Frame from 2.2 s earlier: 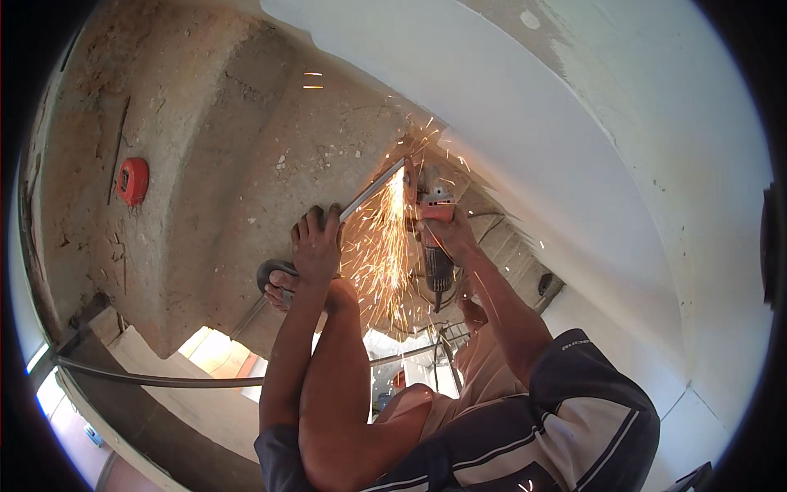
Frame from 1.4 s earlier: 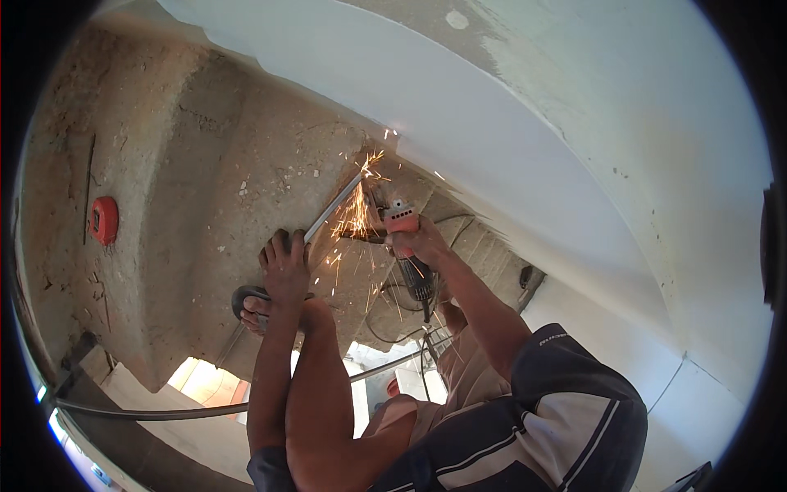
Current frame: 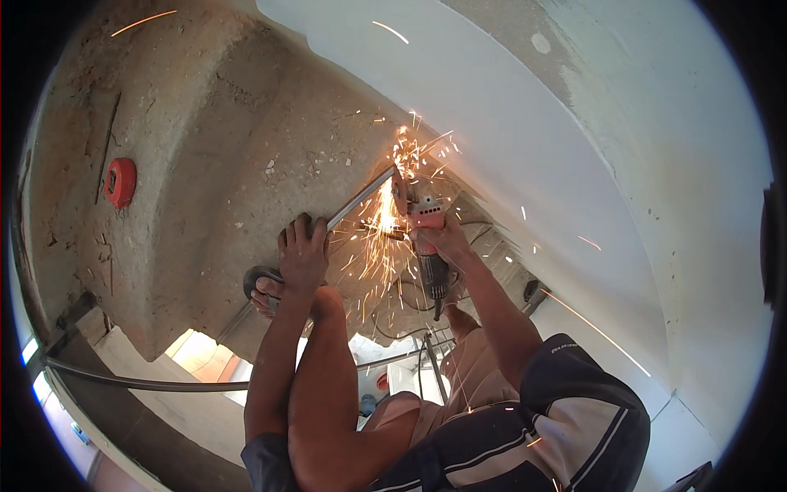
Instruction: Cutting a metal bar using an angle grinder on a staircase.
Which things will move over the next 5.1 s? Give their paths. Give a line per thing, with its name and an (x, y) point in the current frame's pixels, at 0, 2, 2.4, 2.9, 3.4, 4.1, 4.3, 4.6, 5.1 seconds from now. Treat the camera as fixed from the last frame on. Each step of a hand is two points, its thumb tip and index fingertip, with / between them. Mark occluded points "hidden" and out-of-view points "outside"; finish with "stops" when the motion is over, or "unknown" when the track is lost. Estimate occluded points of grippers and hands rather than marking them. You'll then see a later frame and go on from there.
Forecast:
red and black angle grinder: (428, 224) (424, 220) (457, 225) (456, 258) (457, 234) (453, 229) (454, 228) (456, 222) (457, 218)
left hand: (327, 235)/(320, 220) (330, 236)/(318, 219) (335, 251)/(331, 230) (329, 250)/(327, 220) (341, 237)/(324, 204) unknown
right hand: (413, 232)/(416, 220) (410, 228)/(414, 215) (440, 236)/(444, 223) (445, 267)/(446, 252) (449, 246)/(446, 234) (445, 242)/(441, 224) (443, 242)/(441, 222) (445, 237)/(444, 219) (446, 234)/(444, 214)

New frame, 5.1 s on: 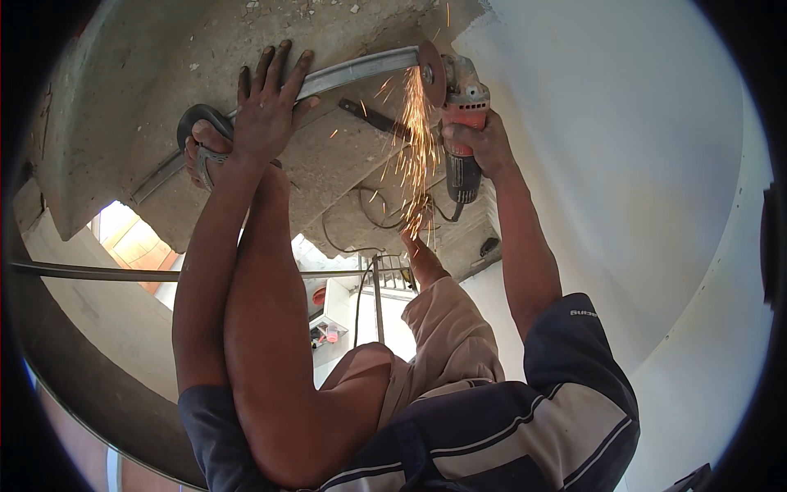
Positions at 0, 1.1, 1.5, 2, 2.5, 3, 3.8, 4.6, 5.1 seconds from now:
red and black angle grinder: (464, 119) (460, 118) (458, 114) (458, 119) (457, 117) (472, 134) (483, 126) (481, 116) (476, 116)
rectangular hollow metal bar: hidden hidden hidden (263, 102) (265, 98) (257, 112) (249, 104) stops
right hand: (445, 132)/(448, 110) (443, 127)/(446, 110) (440, 124)/(444, 104) (441, 131)/(441, 114) (441, 129)/(441, 117) (457, 147)/(455, 130) (471, 143)/(471, 121) (469, 130)/(466, 113) (463, 132)/(461, 111)

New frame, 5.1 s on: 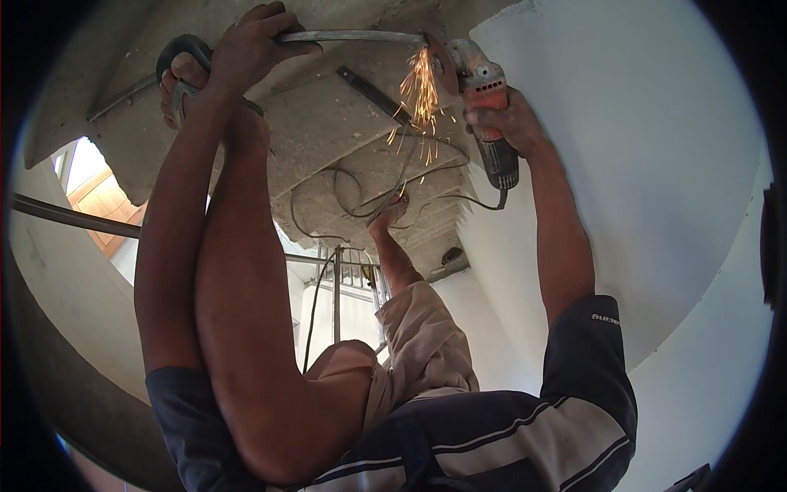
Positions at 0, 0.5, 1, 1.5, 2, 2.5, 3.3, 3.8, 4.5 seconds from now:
red and black angle grinder: (484, 105) (480, 105) (528, 228) (542, 338) (480, 266) (492, 233) (474, 198) (480, 220) (457, 162)
rectangular hollow metal bar: (246, 46) (240, 41) (229, 31) (222, 34) (222, 34) (222, 34) (180, 66) (272, 189) (347, 272)
left hand: (317, 48)/(298, 29) (316, 42)/(288, 29) (327, 53)/(298, 28) (520, 309)/(479, 298) (476, 264)/(442, 248) (376, 194)/(357, 175) (233, 28)/(210, 12) unknown
right hand: (470, 118)/(469, 99) (463, 114)/(465, 97) (496, 203)/(491, 181) (499, 219)/(473, 197) (476, 234)/(459, 220) (472, 247)/(475, 220) (466, 211)/(480, 193) (471, 221)/(486, 199) (451, 158)/(464, 135)

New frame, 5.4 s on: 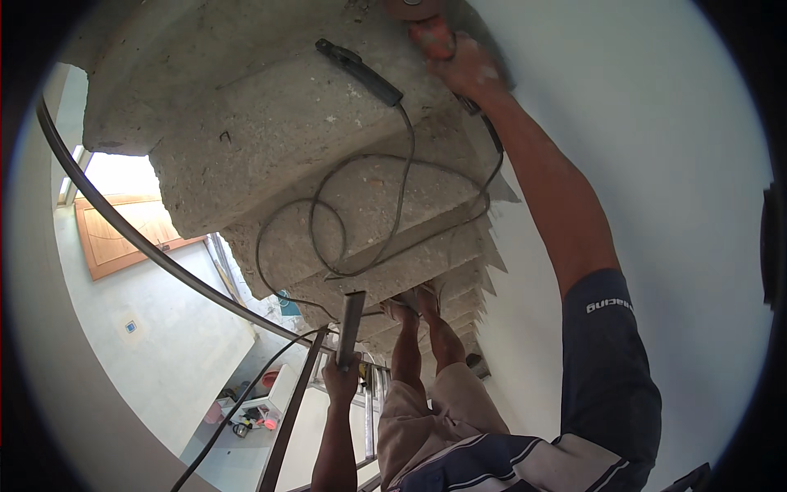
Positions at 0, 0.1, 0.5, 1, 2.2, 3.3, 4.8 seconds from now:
red and black angle grinder: (434, 39) (428, 34) (429, 27) (418, 32) (393, 169) hidden hidden
rectangular hollow metal bar: (344, 357) (350, 359) (345, 375) (345, 385) (385, 425) (351, 404) (357, 393)
black welding electrode holder with cable: (360, 73) (360, 73) (360, 73) (360, 73) (408, 301) (429, 346) (418, 336)
left hand: (360, 354)/(350, 359) (362, 355)/(352, 360) (362, 359)/(351, 360) (353, 370)/(343, 369) (380, 414)/(372, 418) (354, 398)/(347, 403) (330, 415)/(333, 412)
right hand: (434, 64)/(456, 44) (426, 59)/(448, 40) (425, 50)/(448, 32) (423, 57)/(436, 29) (402, 272)/(399, 256) (425, 329)/(423, 322) (417, 314)/(414, 309)

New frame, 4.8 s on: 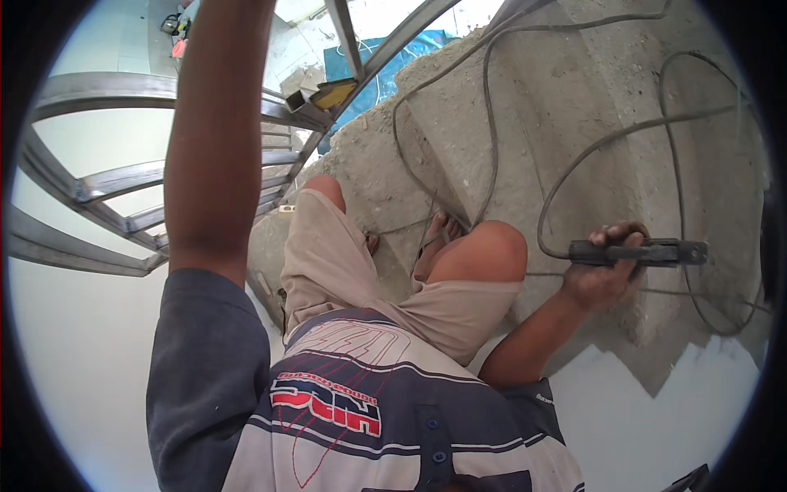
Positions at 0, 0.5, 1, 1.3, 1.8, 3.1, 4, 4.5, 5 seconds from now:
rectangular hollow metal bar: (334, 6) outside outside outside outside outside outside stops
black welding electrode holder with cable: (637, 253) (630, 218) (625, 214) (622, 208) (611, 197) stops
right hand: (642, 239)/(631, 228) (629, 205)/(625, 191) (617, 203)/(615, 193) (610, 198)/(610, 186) (598, 194)/(602, 177) (594, 188)/(597, 174) stops

